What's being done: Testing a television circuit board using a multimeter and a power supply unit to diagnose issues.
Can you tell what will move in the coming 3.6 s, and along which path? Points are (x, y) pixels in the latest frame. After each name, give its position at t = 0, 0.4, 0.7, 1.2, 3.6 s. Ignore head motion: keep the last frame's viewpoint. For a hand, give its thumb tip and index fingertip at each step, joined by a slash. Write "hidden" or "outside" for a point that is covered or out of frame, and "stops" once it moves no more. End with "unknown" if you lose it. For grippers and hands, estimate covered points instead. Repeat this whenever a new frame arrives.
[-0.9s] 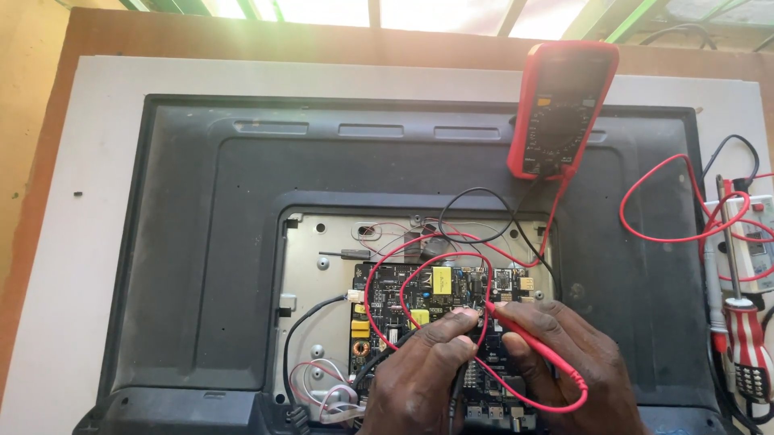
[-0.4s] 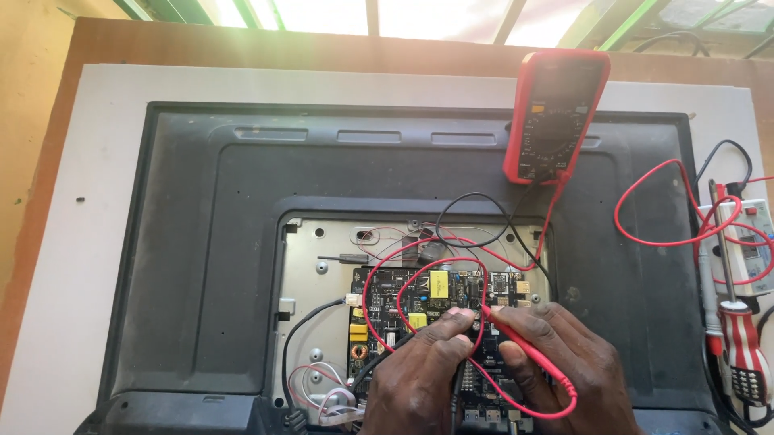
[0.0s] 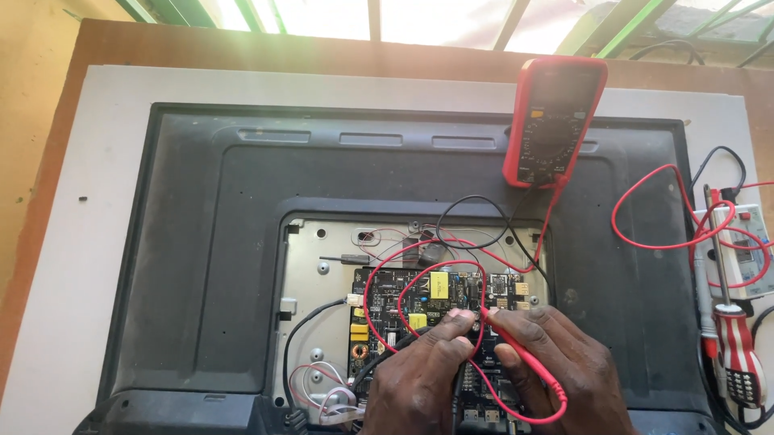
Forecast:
red multimeter probe: (518, 347) (517, 357) (516, 360) (509, 363) (377, 429)
black multimeter probe: (462, 370) (464, 373) (465, 377) (467, 378) (339, 327)
left hand: (482, 374)/(472, 349) (471, 362)/(472, 352) (465, 360)/(473, 350) (468, 365)/(472, 350) (356, 330)/(380, 310)
right hand: (503, 352)/(489, 317) (498, 351)/(489, 320) (499, 354)/(488, 322) (488, 361)/(482, 322) unknown

